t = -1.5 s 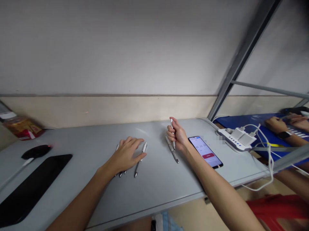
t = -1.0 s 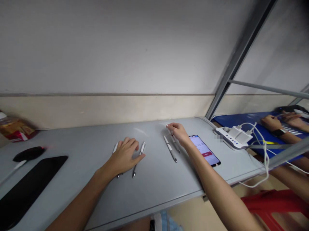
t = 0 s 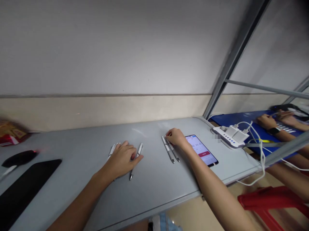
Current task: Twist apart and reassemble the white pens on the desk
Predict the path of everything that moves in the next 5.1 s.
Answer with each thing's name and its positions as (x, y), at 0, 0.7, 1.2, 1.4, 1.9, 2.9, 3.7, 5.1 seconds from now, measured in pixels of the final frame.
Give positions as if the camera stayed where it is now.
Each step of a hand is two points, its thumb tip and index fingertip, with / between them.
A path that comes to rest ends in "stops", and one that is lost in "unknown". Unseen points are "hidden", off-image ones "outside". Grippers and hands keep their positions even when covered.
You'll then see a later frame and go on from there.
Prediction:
white pen with grey grip: (173, 149) (171, 150) (173, 158) stops
white pen with grey grip: (136, 161) (138, 158) (143, 147) (141, 146) (142, 143) stops
left hand: (142, 156)/(132, 161) (141, 156)/(134, 162) (142, 149)/(140, 152) (139, 147)/(140, 148) (137, 146)/(138, 147) (136, 146)/(137, 146) (136, 146)/(134, 151) (136, 146)/(139, 146)
right hand: (169, 139)/(166, 139) (167, 139)/(165, 134) (162, 132)/(162, 129) (152, 142)/(150, 137) (151, 138)/(152, 150) (151, 138)/(150, 139) (151, 142)/(150, 142) (153, 142)/(148, 141)

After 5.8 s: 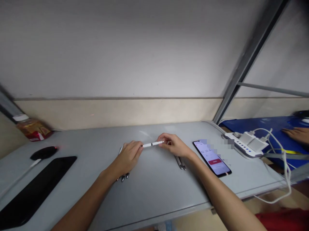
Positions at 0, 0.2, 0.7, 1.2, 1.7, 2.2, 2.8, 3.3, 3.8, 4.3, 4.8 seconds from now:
white pen with grey grip: (150, 145) (149, 145) (150, 146) (150, 146) (150, 146) (149, 145) (172, 141) (175, 140) (175, 141) (180, 141) (183, 151)
white pen with grey grip: hidden hidden hidden hidden hidden hidden hidden (131, 161) (131, 161) (131, 161) (135, 155)
left hand: (144, 149)/(144, 151) (144, 149)/(145, 152) (144, 149)/(144, 153) (144, 149)/(144, 152) (144, 149)/(145, 152) (141, 149)/(140, 156) (142, 146)/(142, 146) (135, 148)/(135, 149) (137, 149)/(133, 149) (137, 149)/(134, 149) (140, 150)/(136, 151)
right hand: (158, 146)/(157, 143) (160, 142)/(161, 147) (160, 147)/(158, 144) (159, 145)/(160, 145) (159, 144)/(160, 148) (157, 145)/(156, 145) (171, 125)/(168, 131) (174, 126)/(172, 123) (174, 126)/(172, 125) (174, 128)/(175, 129) (178, 138)/(177, 138)

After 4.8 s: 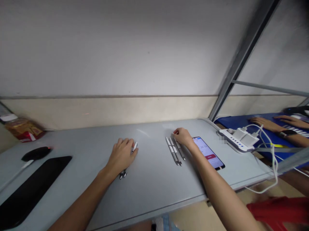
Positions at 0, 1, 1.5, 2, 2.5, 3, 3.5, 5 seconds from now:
white pen with grey grip: (179, 148) (178, 151) (181, 160) stops
white pen with grey grip: (132, 153) (132, 153) (139, 151) (147, 148) (147, 142) (145, 143) (145, 143) (149, 139)
left hand: (136, 148)/(133, 149) (137, 149)/(130, 155) (142, 148)/(137, 153) (147, 149)/(148, 151) (141, 145)/(143, 144) (137, 145)/(138, 151) (139, 144)/(139, 149) (139, 144)/(143, 143)
right hand: (175, 136)/(174, 136) (175, 141)/(173, 141) (167, 134)/(166, 128) (154, 140)/(158, 144) (156, 134)/(159, 149) (153, 140)/(159, 148) (154, 144)/(154, 139) (164, 138)/(160, 138)

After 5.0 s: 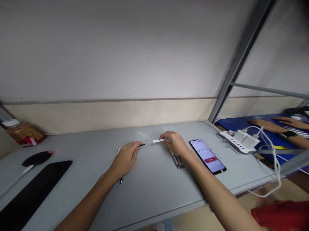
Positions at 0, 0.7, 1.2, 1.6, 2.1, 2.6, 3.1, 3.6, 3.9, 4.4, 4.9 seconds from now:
white pen with grey grip: (149, 142) (148, 148) (149, 148) (148, 146) (148, 146) (148, 147) (148, 145) (147, 147) (146, 148) (148, 149) (156, 139)
left hand: (139, 148)/(144, 146) (143, 151)/(146, 152) (142, 150)/(144, 151) (141, 150)/(144, 149) (142, 150)/(143, 150) (142, 150)/(144, 150) (142, 149)/(143, 149) (142, 149)/(142, 153) (140, 150)/(140, 155) (136, 149)/(139, 152) (140, 150)/(142, 148)
right hand: (164, 141)/(160, 141) (153, 146)/(153, 149) (157, 142)/(161, 152) (158, 142)/(160, 149) (157, 144)/(158, 148) (156, 146)/(154, 142) (157, 143)/(158, 149) (156, 143)/(157, 148) (155, 148)/(155, 152) (155, 147)/(162, 152) (162, 134)/(160, 135)

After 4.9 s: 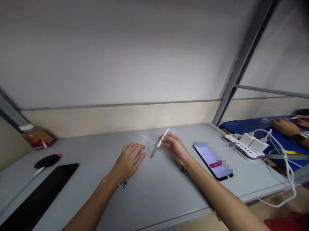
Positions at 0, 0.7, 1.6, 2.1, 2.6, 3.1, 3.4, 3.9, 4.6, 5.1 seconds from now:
white pen with grey grip: hidden (168, 146) (152, 157) (164, 162) (170, 161) stops
white pen with grey grip: (126, 183) (126, 183) (126, 183) (126, 183) (126, 183) (130, 163) (132, 161) (133, 161) (141, 153) (151, 149)
left hand: (144, 154)/(146, 151) (134, 149)/(134, 150) (134, 152)/(134, 152) (134, 152)/(135, 152) (135, 152)/(132, 155) (138, 156)/(137, 156) (137, 155)/(133, 157) (139, 156)/(132, 162) (145, 153)/(141, 157) (147, 153)/(146, 156)
right hand: (165, 138)/(164, 138) (171, 132)/(169, 127) (166, 139)/(165, 136) (168, 146)/(168, 145) (168, 145)/(167, 143) (173, 140)/(173, 140) (176, 144)/(174, 143) (180, 147)/(175, 144) (157, 149)/(155, 138) (158, 144)/(159, 144)

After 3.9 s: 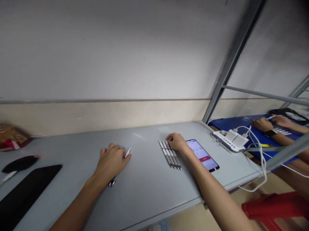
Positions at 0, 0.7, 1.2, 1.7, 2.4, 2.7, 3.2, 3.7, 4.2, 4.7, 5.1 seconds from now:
white pen with grey grip: (124, 159) (133, 151) (144, 147) (144, 148) (142, 150) (143, 152) (143, 152) (146, 150) (142, 144) (146, 148) (145, 149)
left hand: (130, 154)/(123, 160) (137, 151)/(133, 155) (139, 151)/(138, 154) (136, 151)/(136, 153) (137, 151)/(137, 155) (141, 155)/(141, 155) (140, 155)/(141, 159) (141, 153)/(146, 150) (137, 148)/(142, 144) (138, 152)/(142, 150) (139, 153)/(141, 155)
right hand: (172, 144)/(167, 141) (150, 146)/(148, 136) (151, 141)/(152, 142) (151, 143)/(152, 153) (149, 150)/(147, 152) (147, 154)/(144, 152) (144, 155)/(145, 157) (151, 150)/(146, 149) (157, 135)/(151, 135) (153, 149)/(148, 148) (151, 150)/(147, 149)

